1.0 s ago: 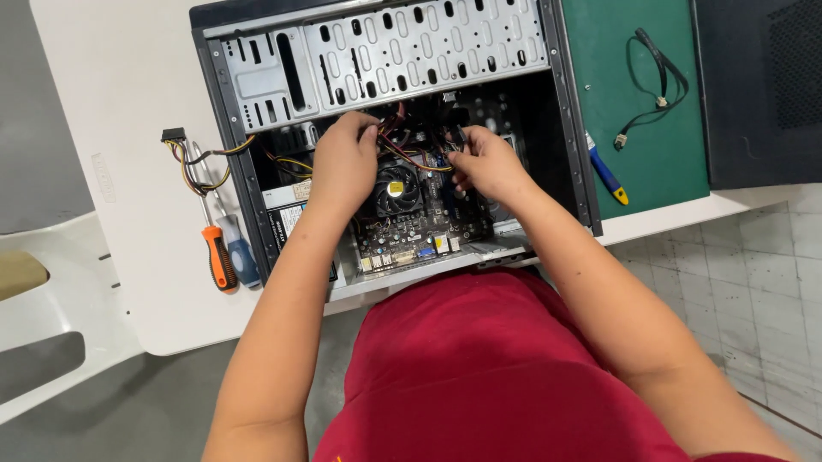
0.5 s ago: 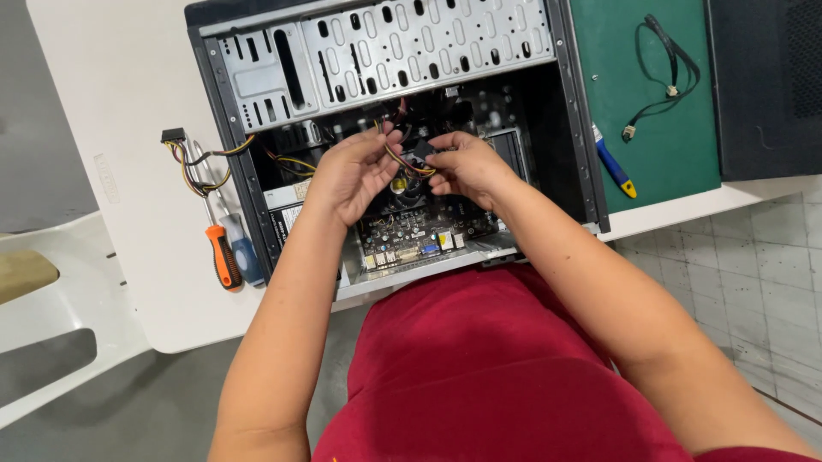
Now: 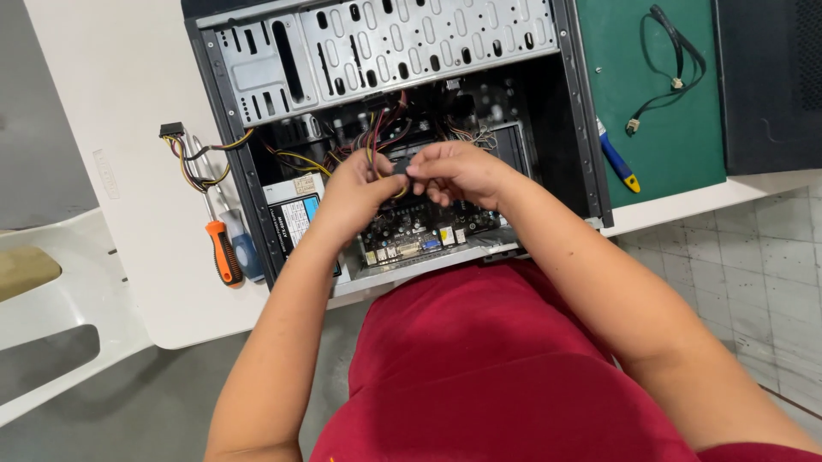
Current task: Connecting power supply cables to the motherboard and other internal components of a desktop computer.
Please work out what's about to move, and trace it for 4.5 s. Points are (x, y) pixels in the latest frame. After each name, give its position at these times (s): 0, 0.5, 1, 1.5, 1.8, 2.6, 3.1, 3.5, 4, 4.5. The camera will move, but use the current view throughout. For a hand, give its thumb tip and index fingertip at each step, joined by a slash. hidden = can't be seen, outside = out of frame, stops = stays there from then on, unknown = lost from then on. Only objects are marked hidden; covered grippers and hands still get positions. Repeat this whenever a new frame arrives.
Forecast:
multicolored power cable bundle with black connector: (383, 164) (367, 131) (383, 134) (386, 136) (385, 145) (395, 160) (404, 142) (422, 157) (439, 161) (397, 150)
left hand: (403, 180)/(389, 167) (352, 130)/(357, 120) (361, 129)/(366, 133) (365, 127)/(378, 127) (367, 125)/(377, 127) (391, 98)/(388, 112) (409, 99)/(398, 120) (329, 116)/(358, 106) (448, 216)/(418, 137) (361, 131)/(362, 128)
right hand: (411, 171)/(410, 173) (408, 132)/(407, 124) (408, 131)/(412, 136) (417, 127)/(415, 140) (409, 144)/(414, 152) (419, 179)/(427, 202) (400, 155)/(396, 131) (451, 160)/(462, 156) (465, 120)/(465, 131) (438, 153)/(435, 148)

